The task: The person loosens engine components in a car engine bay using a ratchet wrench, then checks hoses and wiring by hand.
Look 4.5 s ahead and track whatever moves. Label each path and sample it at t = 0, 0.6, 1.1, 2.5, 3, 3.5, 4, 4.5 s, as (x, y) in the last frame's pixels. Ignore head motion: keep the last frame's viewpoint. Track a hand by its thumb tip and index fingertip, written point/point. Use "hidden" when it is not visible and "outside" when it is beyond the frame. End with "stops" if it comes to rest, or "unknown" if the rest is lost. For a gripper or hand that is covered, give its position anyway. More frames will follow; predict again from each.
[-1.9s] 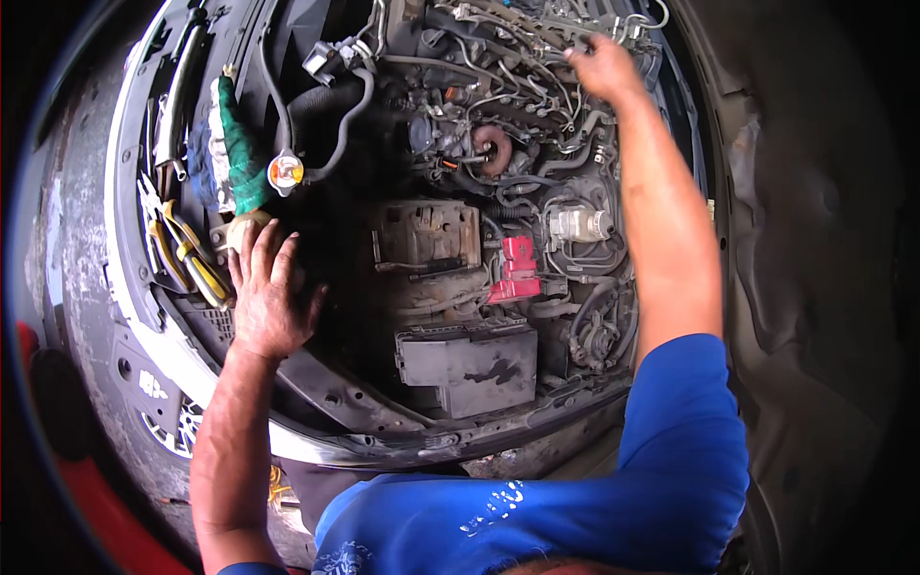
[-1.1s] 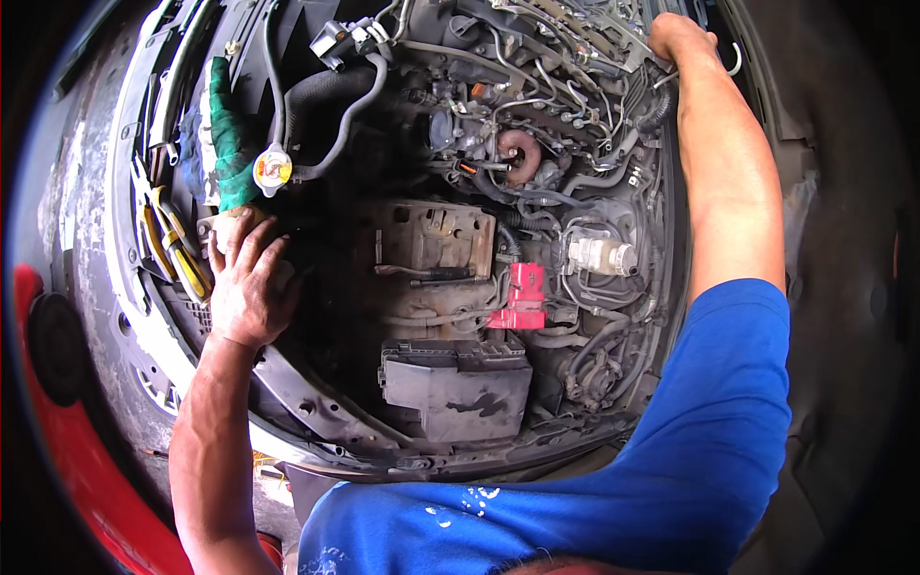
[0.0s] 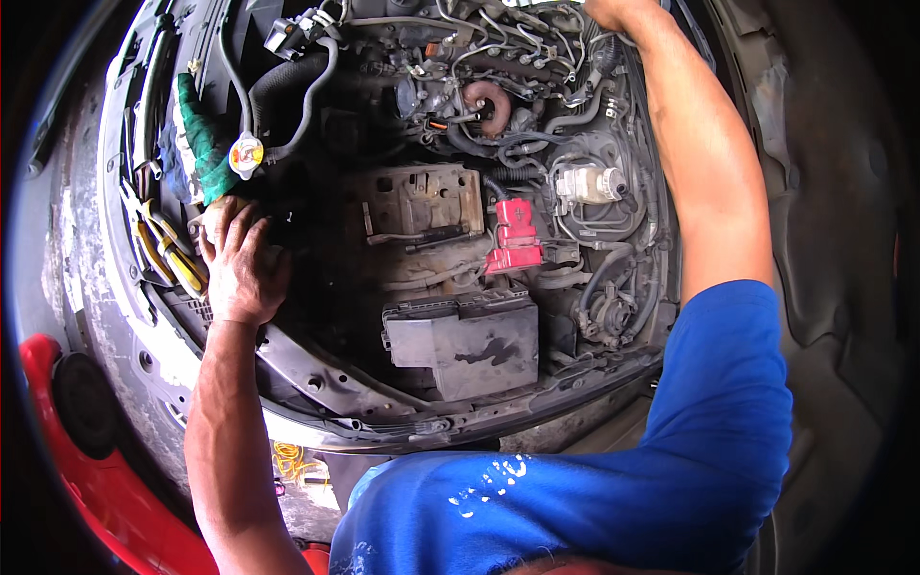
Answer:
right hand: (606, 11)/(609, 0) (606, 17)/(611, 5) outside (526, 121)/(528, 109) (514, 115)/(525, 115) (544, 101)/(545, 91) (536, 100)/(536, 93) (504, 123)/(513, 86)

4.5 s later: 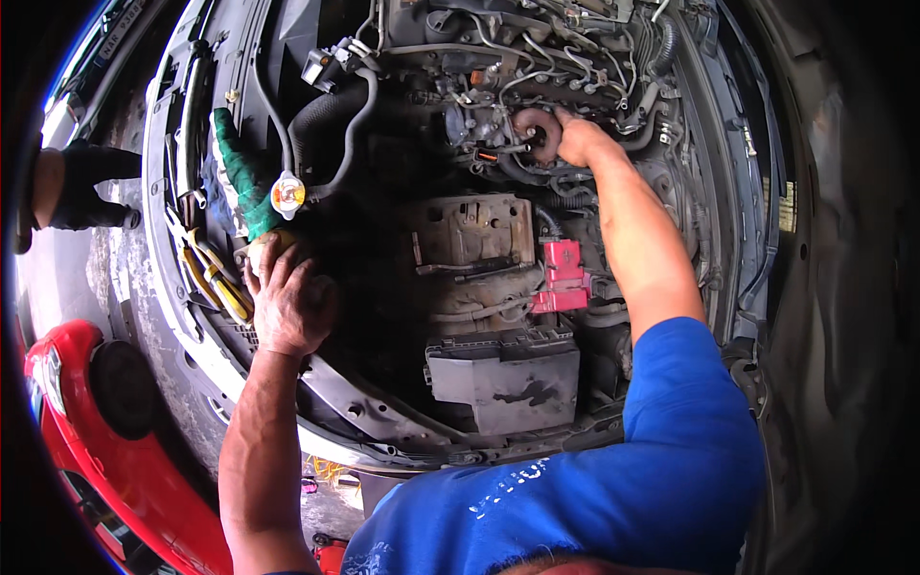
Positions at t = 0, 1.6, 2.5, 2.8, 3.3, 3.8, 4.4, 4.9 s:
gray corrugated wiring harness: outside outside outside outside (561, 6) (511, 52) (492, 108) (500, 106)
right hand: (554, 151)/(562, 111) (516, 121)/(512, 109) outside outside (662, 58)/(666, 58) (596, 139)/(641, 110) (565, 62)/(597, 61) (582, 64)/(604, 62)

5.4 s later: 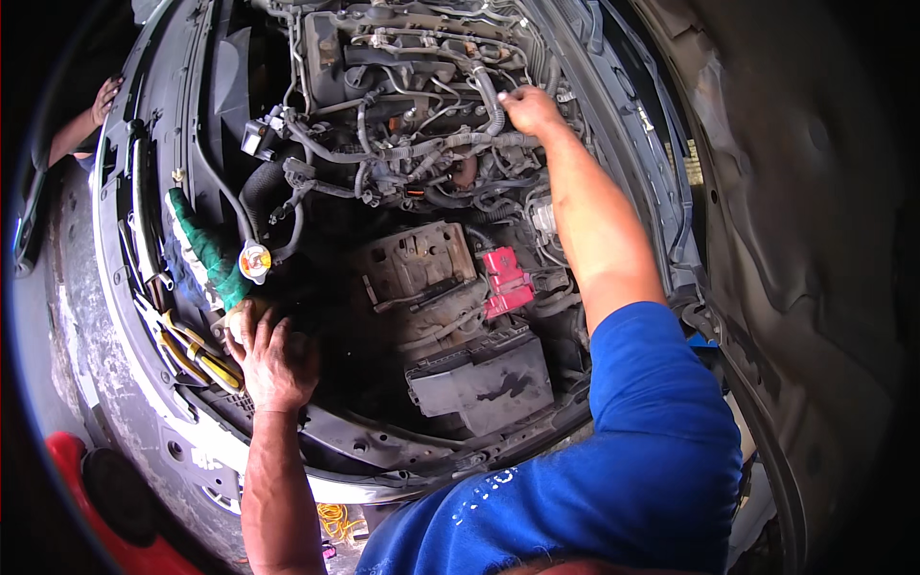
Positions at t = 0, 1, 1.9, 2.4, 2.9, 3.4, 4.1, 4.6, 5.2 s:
right hand: (497, 98)/(510, 101) (541, 103)/(543, 105) (552, 98)/(544, 107) (544, 98)/(542, 115) (538, 100)/(553, 110) (549, 99)/(570, 101) (538, 104)/(557, 112) (588, 168)/(604, 153) (561, 353)/(573, 331)

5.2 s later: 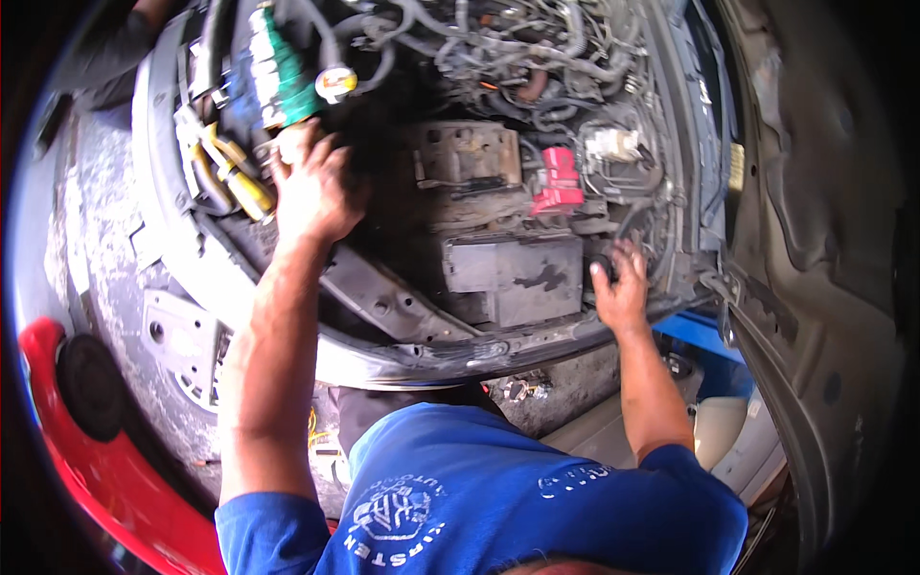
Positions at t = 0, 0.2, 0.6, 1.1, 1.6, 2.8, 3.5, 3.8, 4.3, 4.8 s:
left hand: (361, 178)/(345, 146) (373, 176)/(355, 141) (378, 176)/(359, 146) (382, 171)/(362, 143) (256, 111)/(230, 107) (288, 439)/(276, 440) (162, 298)/(172, 285) (169, 224)/(176, 212) (349, 247)/(333, 222) (335, 141)/(325, 119)
right hand: (595, 268)/(610, 250) (551, 298)/(564, 272) (541, 289)/(561, 265) (538, 279)/(561, 257) (535, 271)/(558, 250) (514, 267)/(538, 241) (541, 260)/(570, 244) (544, 266)/(573, 252) (544, 269)/(573, 254) (543, 273)/(573, 260)

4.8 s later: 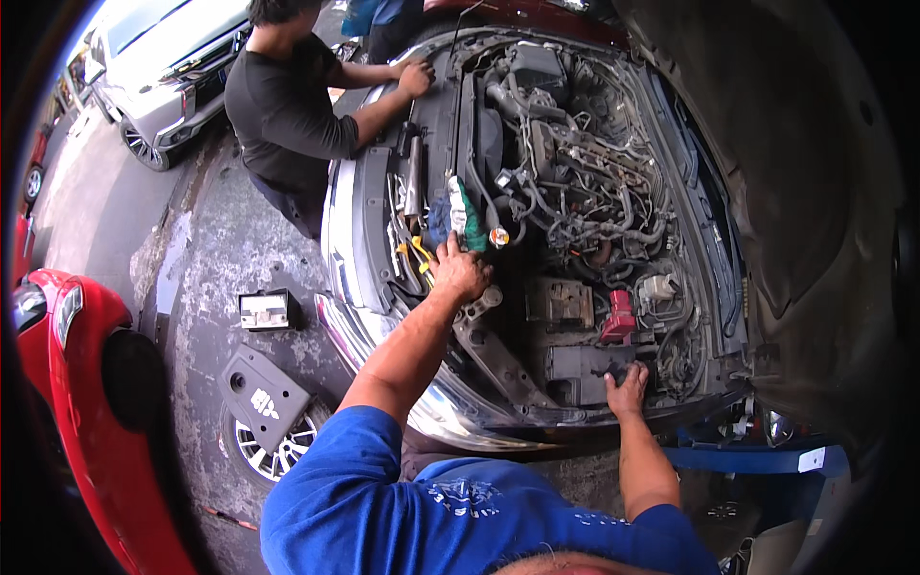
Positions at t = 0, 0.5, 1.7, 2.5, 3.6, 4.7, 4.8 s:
green and white rag: (464, 213) (460, 169) (452, 188) stops
left hand: (489, 270)/(481, 257) (480, 183)/(445, 166) (331, 360)/(319, 367) (365, 291)/(351, 286) (450, 287)/(440, 279) (347, 468)/(348, 471) (347, 469)/(345, 473)
right hand: (607, 376)/(627, 365) (605, 375)/(625, 363) (608, 376)/(628, 365) (610, 375)/(630, 364) (605, 369)/(625, 357) (617, 242)/(619, 238) (611, 231)/(619, 226)

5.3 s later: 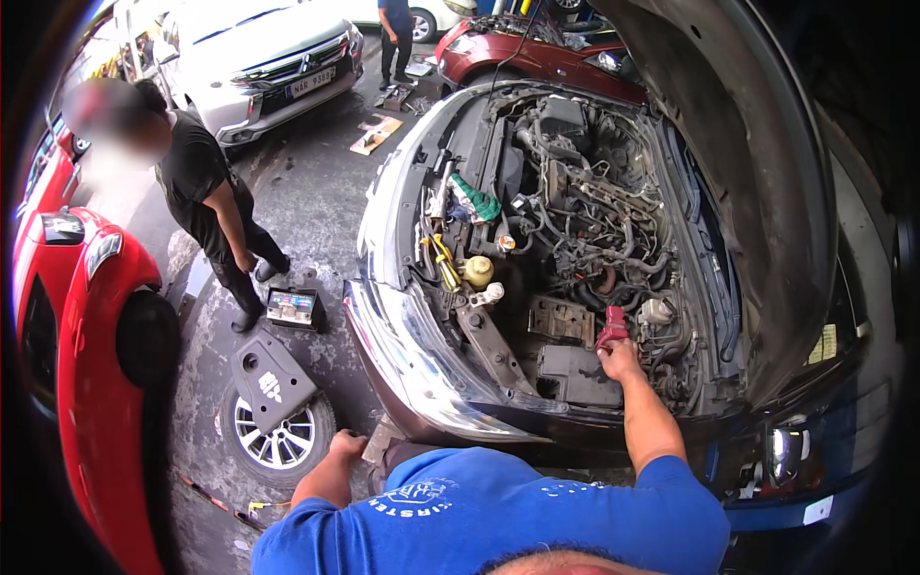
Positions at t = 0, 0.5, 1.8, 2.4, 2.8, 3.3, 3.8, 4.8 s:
left hand: (367, 438)/(352, 434) (348, 447)/(337, 448) (357, 477)/(348, 478) (368, 479)/(358, 481) (379, 523)/(371, 526) (381, 535)/(375, 539) (339, 495)/(332, 498) (346, 459)/(342, 462)

